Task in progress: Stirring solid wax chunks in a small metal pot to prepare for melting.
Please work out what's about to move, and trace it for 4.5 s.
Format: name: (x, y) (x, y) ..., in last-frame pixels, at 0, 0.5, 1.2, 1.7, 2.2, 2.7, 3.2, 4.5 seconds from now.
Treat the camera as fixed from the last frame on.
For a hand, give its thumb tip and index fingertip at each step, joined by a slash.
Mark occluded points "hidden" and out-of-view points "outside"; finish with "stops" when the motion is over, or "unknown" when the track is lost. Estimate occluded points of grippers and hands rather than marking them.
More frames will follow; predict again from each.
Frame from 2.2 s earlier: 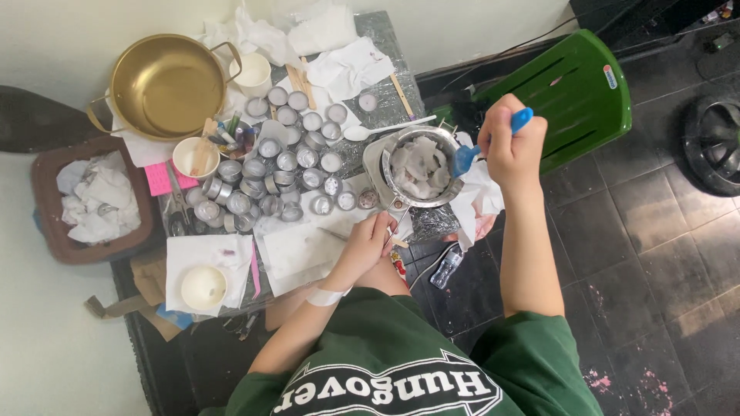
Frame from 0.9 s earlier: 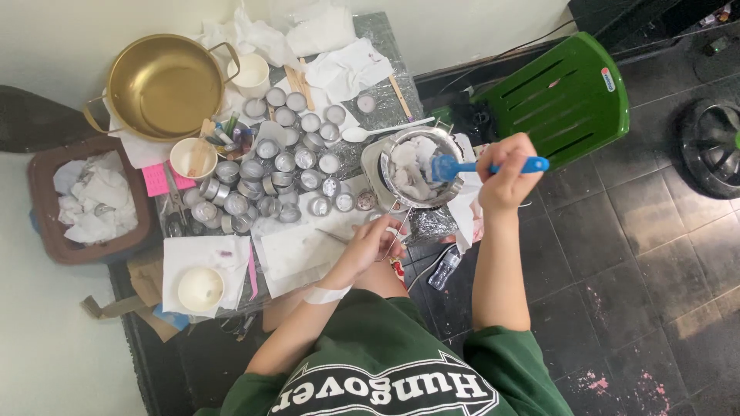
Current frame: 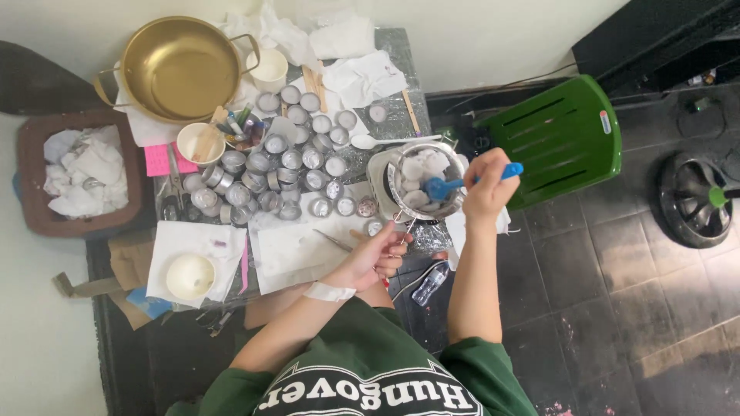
blue spatula: (469, 180) (466, 174) (472, 177) (474, 182) (443, 184) (487, 183) (496, 179) (489, 181)
right hand: (497, 155)/(478, 174) (496, 142)/(476, 163) (518, 156)/(494, 173) (511, 169)/(490, 179) (462, 165)/(449, 180) (533, 168)/(510, 181) (530, 164)/(507, 176) (518, 158)/(500, 176)

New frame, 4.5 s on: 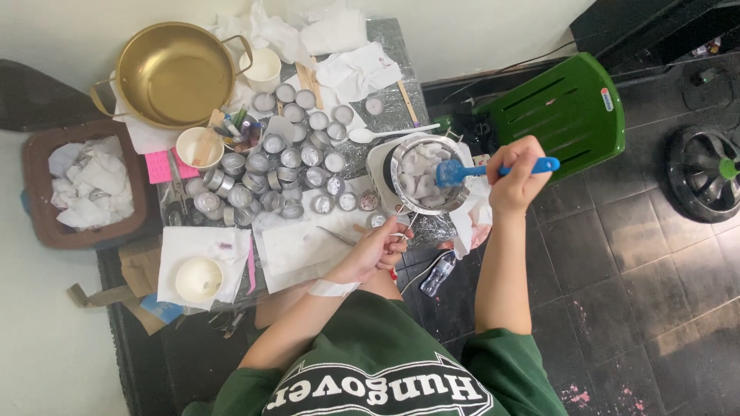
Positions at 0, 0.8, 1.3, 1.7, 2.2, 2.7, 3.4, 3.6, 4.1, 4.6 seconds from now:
blue spatula: (493, 170) (440, 167) (470, 171) (500, 161) (448, 171) (446, 166) (458, 165) (485, 161) (486, 164) (489, 168)
right hand: (523, 146)/(504, 164) (448, 140)/(439, 163) (505, 146)/(486, 162) (555, 135)/(525, 154) (463, 147)/(450, 165) (465, 141)/(452, 160) (475, 137)/(459, 157) (526, 133)/(503, 153) (518, 136)/(496, 156) (526, 146)/(505, 165)

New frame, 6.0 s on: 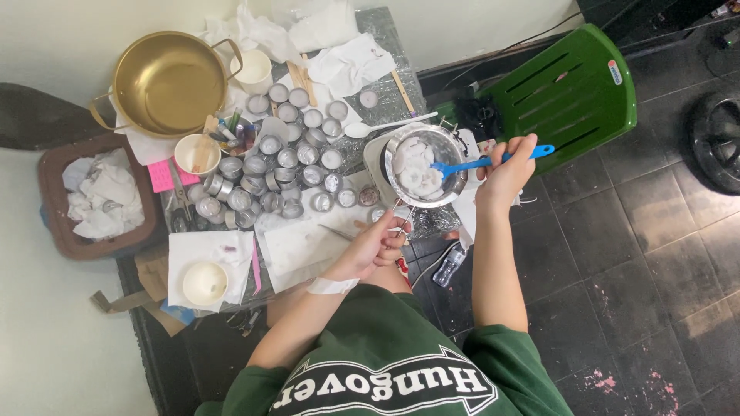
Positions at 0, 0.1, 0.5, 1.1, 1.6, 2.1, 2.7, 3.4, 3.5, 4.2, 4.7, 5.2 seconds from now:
blue spatula: (488, 162) (493, 162) (501, 161) (476, 164) (474, 161) (431, 157) (461, 148) (459, 155) (455, 156) (485, 141) (443, 154) (483, 165)
right hand: (534, 135)/(511, 152) (541, 135)/(517, 152) (560, 137)/(533, 152) (527, 141)/(505, 160) (512, 132)/(492, 151) (450, 131)/(439, 150) (491, 116)/(477, 139) (491, 125)/(474, 150) (484, 124)/(468, 149) (534, 108)/(508, 132) (463, 119)/(451, 142) (522, 135)/(504, 160)

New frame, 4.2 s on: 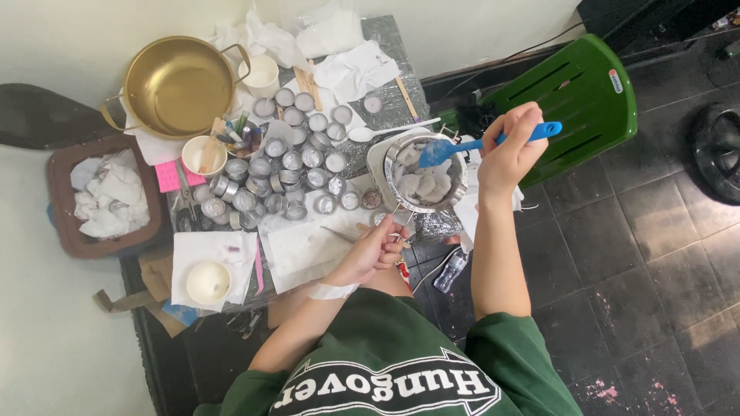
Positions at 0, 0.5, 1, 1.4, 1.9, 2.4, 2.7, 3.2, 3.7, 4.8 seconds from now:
blue spatula: (487, 142) (445, 155) (485, 167) (460, 167) (482, 179) (509, 170) (470, 169) (467, 167) (477, 186) (476, 183)
right hand: (535, 110)/(509, 134) (466, 121)/(453, 144) (523, 137)/(505, 162) (476, 140)/(465, 161) (520, 160)/(501, 179) (543, 151)/(524, 164) (482, 161)/(479, 160) (479, 147)/(471, 162) (519, 169)/(494, 176) (529, 182)/(510, 180)

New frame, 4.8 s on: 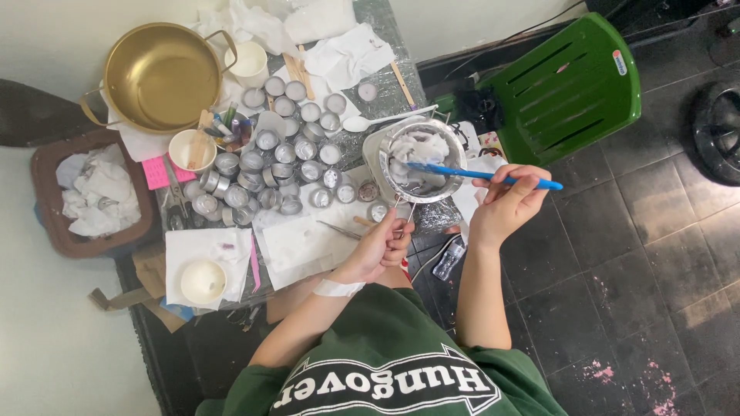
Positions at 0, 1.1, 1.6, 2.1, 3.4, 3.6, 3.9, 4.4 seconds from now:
blue spatula: (481, 176) (476, 172) (474, 167) (464, 178) (437, 186) (499, 188) (482, 175) (479, 156)
right hand: (537, 175)/(517, 172) (519, 177)/(500, 167) (501, 165)/(487, 163) (497, 180)/(485, 175) (467, 212)/(456, 196) (571, 212)/(541, 192) (538, 190)/(523, 173) (518, 166)/(506, 154)

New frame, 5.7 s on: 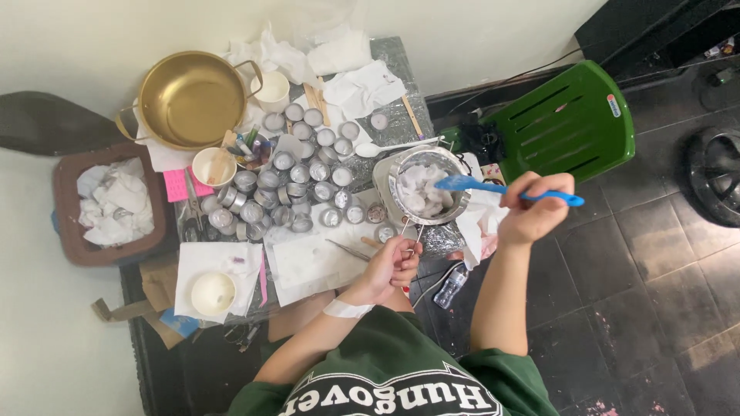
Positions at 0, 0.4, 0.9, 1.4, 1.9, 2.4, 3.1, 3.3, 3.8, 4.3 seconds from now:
blue spatula: (505, 191) (469, 191) (492, 192) (499, 196) (504, 196) (498, 176) (483, 194) (487, 180) (469, 200) (483, 204)
right hand: (561, 205)/(535, 187) (509, 202)/(492, 189) (523, 188)/(503, 189) (556, 196)/(524, 194) (572, 202)/(536, 198) (522, 154)/(512, 163) (515, 194)/(497, 185) (527, 165)/(507, 167) (505, 201)/(487, 200) (534, 209)/(509, 202)

